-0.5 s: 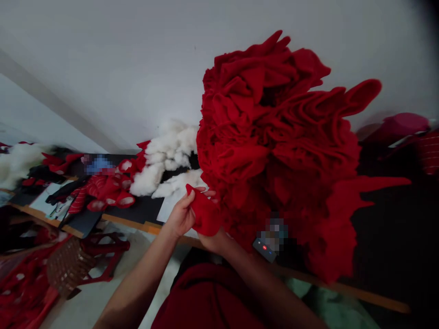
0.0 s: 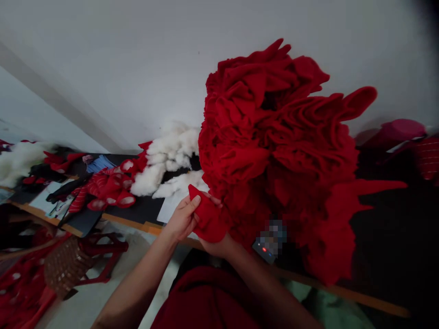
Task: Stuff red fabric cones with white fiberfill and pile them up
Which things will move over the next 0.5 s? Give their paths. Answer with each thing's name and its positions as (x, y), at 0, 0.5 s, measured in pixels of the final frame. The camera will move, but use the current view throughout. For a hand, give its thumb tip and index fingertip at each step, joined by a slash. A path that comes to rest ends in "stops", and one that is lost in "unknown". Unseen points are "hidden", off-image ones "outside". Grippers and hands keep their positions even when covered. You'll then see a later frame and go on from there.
small red fabric cone: (207, 216) (198, 212)
left hand: (202, 197)/(209, 196) (189, 191)/(193, 193)

